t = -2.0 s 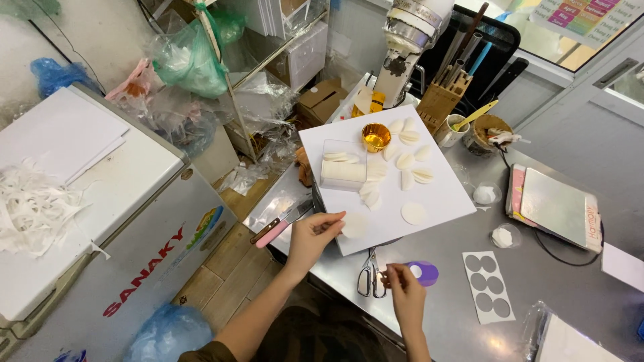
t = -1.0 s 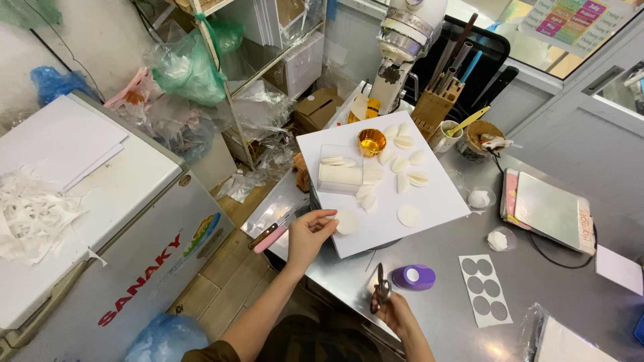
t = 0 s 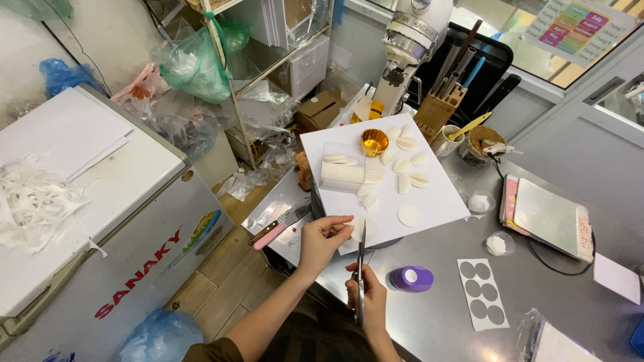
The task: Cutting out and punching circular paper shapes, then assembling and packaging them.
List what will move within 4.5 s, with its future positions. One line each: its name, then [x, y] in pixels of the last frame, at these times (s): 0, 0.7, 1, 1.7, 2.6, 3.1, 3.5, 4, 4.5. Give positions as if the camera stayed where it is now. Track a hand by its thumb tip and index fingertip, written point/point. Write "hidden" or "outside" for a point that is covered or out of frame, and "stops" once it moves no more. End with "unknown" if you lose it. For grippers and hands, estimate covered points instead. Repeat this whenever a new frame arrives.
metal scissors: [360, 271] [354, 265] [355, 262] [415, 295] [445, 299] [451, 260] [443, 248] [428, 242] [429, 240]
white paper circle: [362, 229] [349, 230] [349, 227] [353, 215] [367, 205] stops
white paper circle: [410, 216] [410, 216] [410, 216] [410, 216] [410, 240] [410, 254] [403, 256] [401, 243] [401, 233]
white square board: [382, 182] [382, 182] [382, 182] [382, 182] [382, 182] [395, 189] [399, 187] [400, 182] [400, 182]
left hand: [350, 229]/[352, 218] [343, 233]/[342, 224] [340, 230]/[340, 224] [338, 216]/[338, 208] [417, 245]/[416, 239] [416, 254]/[427, 245] [407, 263]/[425, 225] [396, 248]/[413, 225] [392, 232]/[402, 216]
right hand: [346, 278]/[347, 270] [344, 268]/[340, 270] [344, 264]/[343, 271] [402, 298]/[395, 301] [423, 300]/[422, 300] [421, 264]/[428, 251] [415, 251]/[423, 240] [405, 246]/[411, 236] [406, 243]/[414, 231]

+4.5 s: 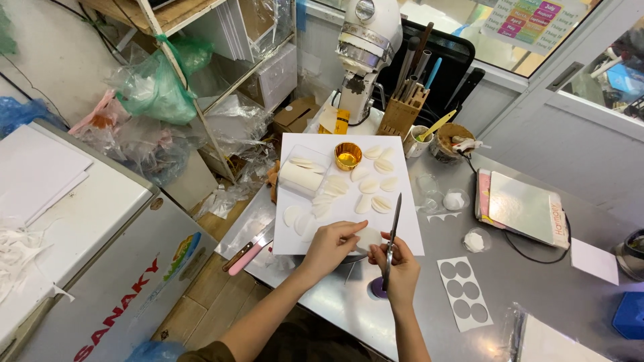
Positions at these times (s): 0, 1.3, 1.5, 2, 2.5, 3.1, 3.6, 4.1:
metal scissors: [390, 244] [394, 251] [394, 251] [393, 251] [366, 273] [359, 266] [351, 275] [349, 266]
white paper circle: [368, 238] [370, 248] [370, 246] [369, 238] [360, 210] [356, 219] [349, 232] [345, 232]
left hand: [356, 238]/[366, 221] [372, 266]/[376, 229] [372, 263]/[375, 226] [360, 236]/[365, 219] [351, 213]/[350, 194] [350, 221]/[349, 201] [344, 230]/[343, 214] [341, 231]/[339, 216]
right hand: [373, 248]/[381, 235] [374, 255]/[378, 242] [376, 253]/[381, 242] [374, 250]/[384, 236] [356, 280]/[355, 254] [344, 270]/[347, 251] [335, 277]/[338, 274] [339, 268]/[335, 267]

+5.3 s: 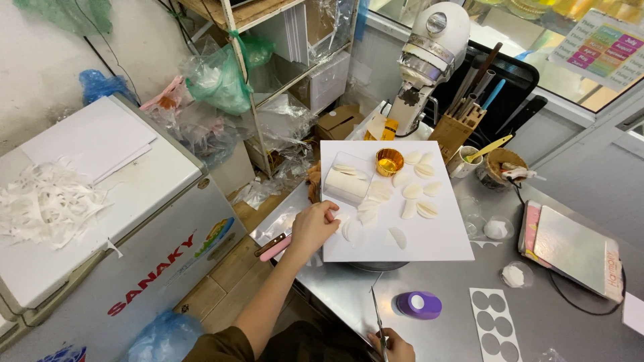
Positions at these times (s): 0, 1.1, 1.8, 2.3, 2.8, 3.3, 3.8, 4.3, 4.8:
metal scissors: [380, 330] [378, 312] stops
white paper circle: [350, 230] hidden [342, 240] [341, 240] [341, 231] hidden hidden hidden hidden
left hand: [339, 222]/[337, 211] [351, 244]/[340, 234] [344, 241]/[339, 224] [343, 245]/[340, 218] [343, 237]/[339, 216] [342, 236]/[340, 215] [354, 223]/[354, 212] [356, 234]/[363, 226] [384, 309]/[395, 303]
right hand: [369, 333]/[378, 336] [400, 258]/[410, 255] [392, 253]/[400, 248] [379, 251]/[392, 240] [379, 257]/[389, 244] [378, 258]/[385, 247] [379, 256]/[383, 249] [384, 272]/[385, 272] [384, 280]/[367, 267]

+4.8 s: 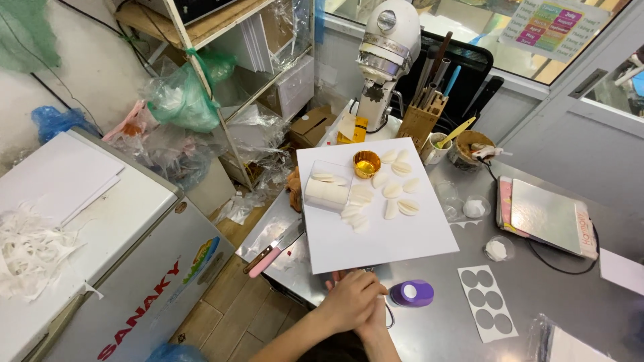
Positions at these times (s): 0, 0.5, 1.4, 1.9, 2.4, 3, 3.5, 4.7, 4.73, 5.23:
paper sheet with six punched holes: [487, 303] [487, 303] [487, 303] [487, 303] [487, 303] [487, 303] [487, 303] [410, 353] [401, 349] [297, 360]
small clear cup of paper circles: [498, 248] [498, 248] [498, 248] [498, 248] [493, 234] [499, 260] [502, 265] [576, 267] stops
left hand: [372, 301]/[382, 293] [391, 268]/[392, 260] [390, 269]/[391, 263] [390, 266]/[392, 260] [399, 266]/[400, 261] [494, 289]/[494, 258] [418, 268]/[415, 246] [433, 344]/[420, 325] [424, 341]/[413, 324] outside
right hand: [372, 273]/[353, 262] [441, 292]/[421, 274] [504, 228]/[514, 224] [503, 238]/[507, 235] [482, 238]/[508, 224] [469, 278]/[505, 242] [481, 271]/[512, 256] [436, 339]/[430, 322] [429, 339]/[422, 320] [307, 325]/[298, 311]

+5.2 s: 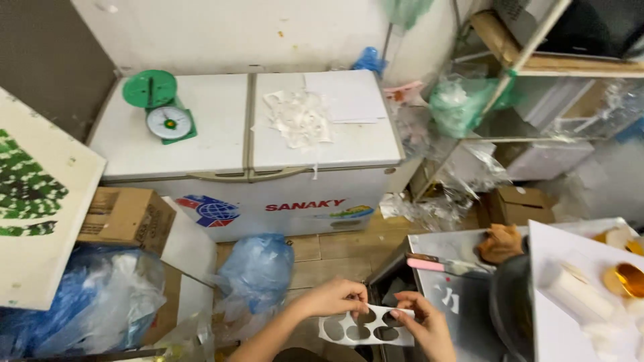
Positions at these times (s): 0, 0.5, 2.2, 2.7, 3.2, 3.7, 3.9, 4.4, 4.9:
paper sheet with six punched holes: [365, 327] [286, 198] hidden hidden hidden hidden hidden hidden hidden
left hand: [366, 314]/[360, 309] [299, 188]/[296, 188] outside outside outside outside outside outside outside
right hand: [395, 315]/[397, 299] [358, 213]/[358, 205] outside outside outside outside outside outside outside

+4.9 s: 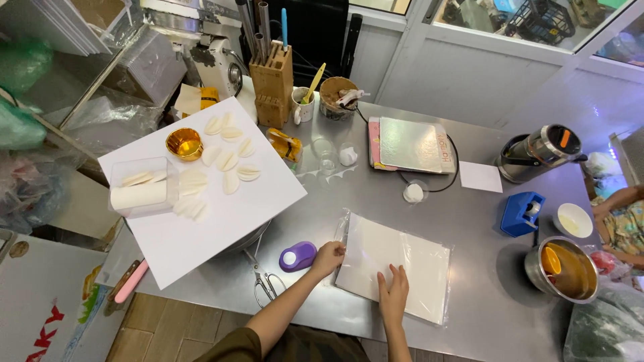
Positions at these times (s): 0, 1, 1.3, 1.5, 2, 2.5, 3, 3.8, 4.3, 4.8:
plastic pack of white sheets: [392, 267] [393, 262] [393, 265] [393, 265] [395, 263] [396, 263] [398, 268] [466, 296] stops
translucent white paper sheet: hidden hidden hidden hidden hidden hidden [362, 255] [360, 245] [344, 223] [359, 237]
left hand: [345, 255]/[346, 250] [340, 249]/[338, 245] [335, 251]/[339, 249] [336, 249]/[340, 246] [339, 250]/[342, 249] [345, 253]/[343, 250] [334, 247]/[330, 244] [337, 226]/[333, 216] [346, 265]/[336, 257] [397, 287]/[401, 279]
right hand: [379, 274]/[391, 265] [420, 286]/[429, 277] [418, 291]/[426, 280] [418, 292]/[426, 281] [417, 293]/[424, 281] [416, 294]/[424, 283] [428, 292]/[438, 281] [447, 268]/[461, 252] [427, 277]/[435, 263] [410, 300]/[424, 280]

